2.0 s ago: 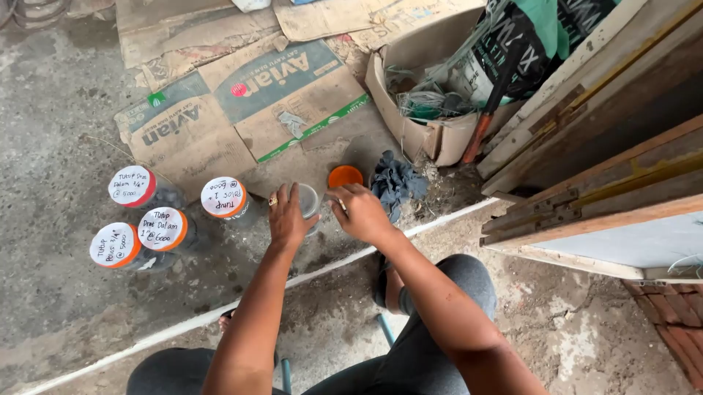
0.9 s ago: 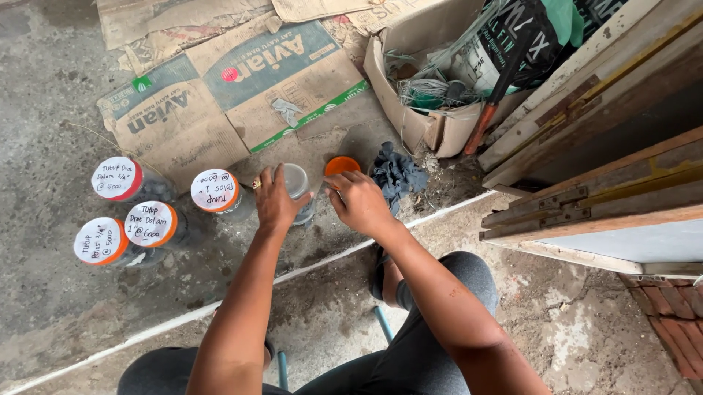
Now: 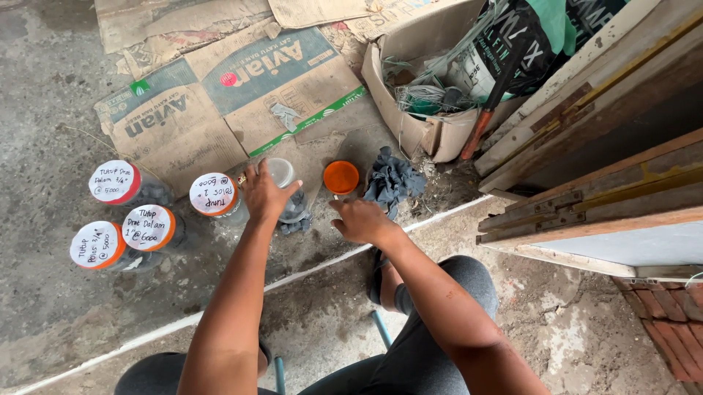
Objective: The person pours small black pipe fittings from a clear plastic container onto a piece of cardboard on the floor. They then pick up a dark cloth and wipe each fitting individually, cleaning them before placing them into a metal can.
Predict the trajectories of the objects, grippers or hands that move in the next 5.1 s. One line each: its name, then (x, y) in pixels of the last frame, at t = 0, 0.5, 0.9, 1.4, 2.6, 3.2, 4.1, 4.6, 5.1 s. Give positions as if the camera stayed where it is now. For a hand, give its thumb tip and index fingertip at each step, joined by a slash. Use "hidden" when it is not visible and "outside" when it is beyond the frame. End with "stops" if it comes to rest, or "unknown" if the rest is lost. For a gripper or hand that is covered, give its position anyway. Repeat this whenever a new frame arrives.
clear plastic container: (286, 185) (296, 173) (298, 165) (304, 164) (290, 189) (267, 187) (272, 238) (284, 227) (287, 206)
pile of small black pipe fittings: (293, 216) (296, 214) (296, 212) (298, 213) (288, 201) stops
left hand: (299, 185)/(265, 160) (312, 166)/(281, 143) (314, 159)/(284, 137) (319, 168)/(294, 139) (302, 200)/(273, 165) (276, 191)/(234, 162) (239, 249)/(232, 252) (223, 242)/(212, 237) (213, 256)/(189, 242)
right hand: (334, 226)/(332, 210) (334, 226)/(331, 208) (334, 225)/(330, 207) (331, 225)/(327, 206) (337, 217)/(332, 195) (332, 214)/(328, 190) (329, 199)/(325, 176) (293, 212)/(305, 175) (283, 219)/(300, 166)

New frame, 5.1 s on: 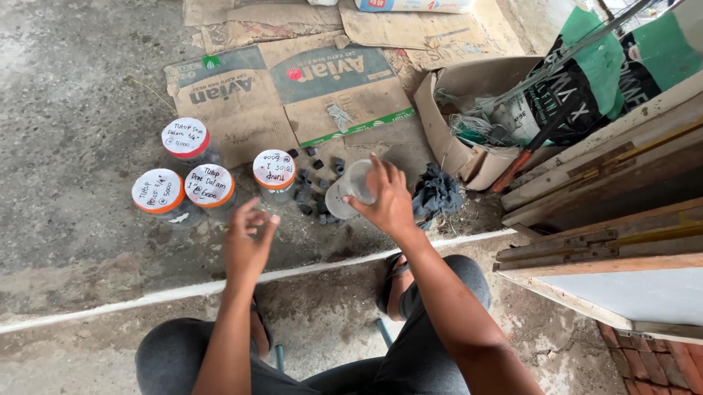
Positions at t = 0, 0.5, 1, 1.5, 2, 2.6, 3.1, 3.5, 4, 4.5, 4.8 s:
clear plastic container: (353, 189) (383, 141) (357, 79) (358, 77) (387, 126) (403, 136) (391, 118) (358, 134) (354, 143) (353, 151) (349, 153)
orange-lidded jar labelled Tutup Polos 1": (276, 177) (276, 177) (280, 171) (254, 148) (241, 132) (238, 128) (233, 132) stops
left hand: (278, 219)/(256, 202) (284, 210)/(252, 171) (293, 188)/(279, 147) (269, 162)/(245, 121) (255, 139)/(228, 106) (254, 132)/(233, 100) (322, 257)/(305, 226) (314, 266)/(303, 235) (324, 266)/(314, 234) (322, 267)/(313, 236) (320, 265)/(310, 241)
right hand: (347, 200)/(373, 155) (374, 152)/(405, 106) (355, 80)/(385, 39) (350, 87)/(364, 28) (385, 139)/(393, 87) (400, 146)/(415, 101) (383, 130)/(400, 86) (354, 148)/(359, 110) (350, 156)/(359, 111) (350, 163)/(354, 115) (347, 165)/(347, 117)

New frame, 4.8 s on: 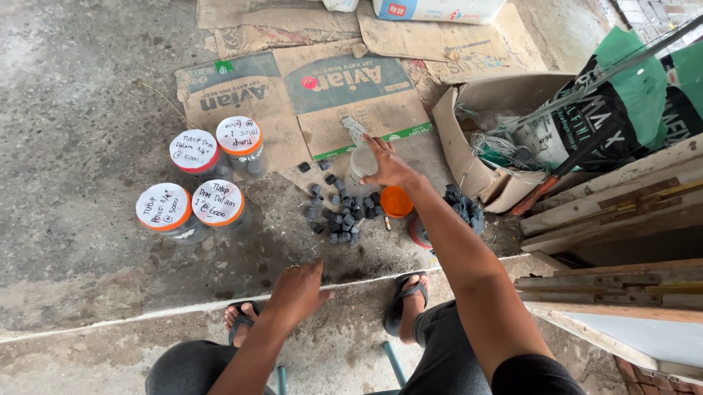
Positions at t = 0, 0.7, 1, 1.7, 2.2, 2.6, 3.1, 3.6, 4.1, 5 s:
dark grey cloth: (462, 210) (462, 210) (462, 210) (462, 210) (462, 210) (462, 210) (462, 210) (447, 218) (447, 219) (504, 192)
left hand: (330, 293)/(320, 265) (329, 282)/(313, 244) (326, 279)/(310, 243) (324, 274)/(308, 240) (320, 273)/(306, 246) (319, 270)/(305, 244) (320, 269)/(308, 245) (326, 231)/(322, 224) (334, 190)/(329, 180) (332, 194)/(331, 186)
right hand: (361, 183)/(363, 132) (308, 177)/(302, 154) (306, 179)/(309, 166) (311, 189)/(312, 188) (319, 188)/(317, 190) (333, 186)/(323, 179) (469, 201)/(470, 184) (449, 238)/(442, 207) (460, 231)/(447, 211) (515, 201)/(524, 198)

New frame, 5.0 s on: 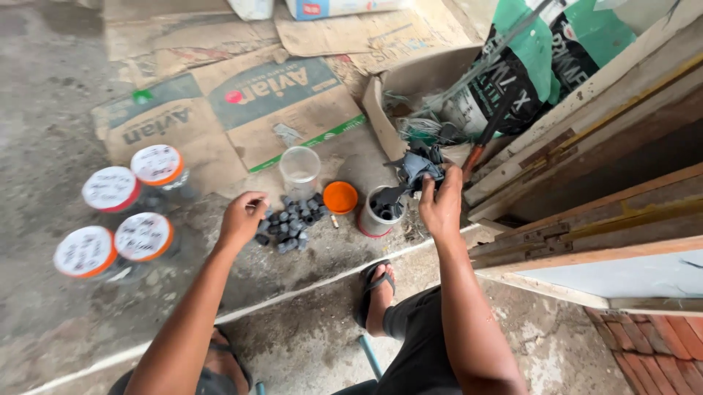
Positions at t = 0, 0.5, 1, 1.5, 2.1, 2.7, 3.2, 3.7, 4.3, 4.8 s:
dark grey cloth: (417, 170) (350, 248) (307, 297) (313, 269) (308, 283) (299, 277) (314, 283) (304, 291) (306, 289) (315, 299)
small dark pipe fitting: (252, 207) (270, 283) (282, 275) (292, 272) (287, 271) (280, 269) (268, 262) (282, 274) (281, 272) (290, 273)
left hand: (265, 203)/(265, 195) (257, 287)/(262, 261) (283, 280)/(275, 265) (290, 277)/(287, 265) (281, 275)/(280, 265) (281, 273)/(277, 265) (263, 270)/(258, 259) (286, 279)/(273, 267) (283, 279)/(273, 266) (283, 279)/(282, 263)
right hand: (429, 177)/(436, 173) (354, 223)/(362, 223) (304, 268)/(291, 247) (312, 253)/(310, 242) (299, 267)/(296, 259) (299, 284)/(283, 257) (307, 279)/(296, 253) (297, 283)/(288, 267) (298, 279)/(292, 261) (303, 272)/(289, 261)

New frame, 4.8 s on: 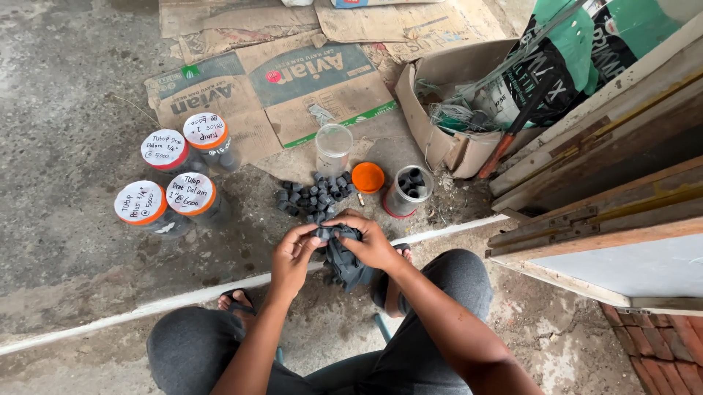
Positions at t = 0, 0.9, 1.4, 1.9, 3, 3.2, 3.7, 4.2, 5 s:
small dark pipe fitting: (322, 234) (320, 232) (311, 232) (307, 229) (316, 233) (321, 237) (323, 239) (309, 230) (320, 235)
left hand: (315, 238)/(315, 224) (319, 238)/(312, 224) (308, 233)/(318, 233) (300, 230)/(309, 221) (320, 241)/(308, 219) (324, 244)/(312, 219) (326, 248)/(314, 220) (311, 237)/(297, 212) (323, 244)/(315, 219)
right hand: (336, 231)/(323, 220) (335, 233)/(329, 226) (329, 246)/(318, 226) (339, 242)/(333, 224) (343, 229)/(334, 217) (333, 241)/(325, 227) (331, 242)/(322, 226) (340, 226)/(336, 215) (327, 240)/(325, 224)

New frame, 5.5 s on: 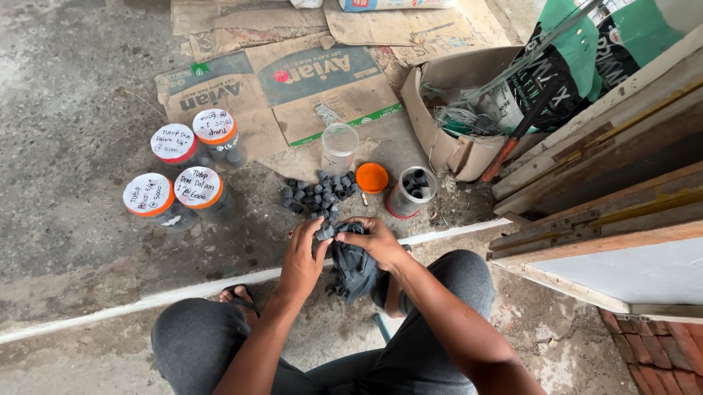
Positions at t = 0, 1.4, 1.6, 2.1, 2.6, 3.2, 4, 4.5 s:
left hand: (328, 239)/(321, 215) (325, 240)/(314, 217) (318, 237)/(307, 213) (305, 232)/(307, 215) (324, 237)/(319, 225) (315, 236)/(322, 225) (319, 237)/(328, 224) (327, 241)/(322, 226)

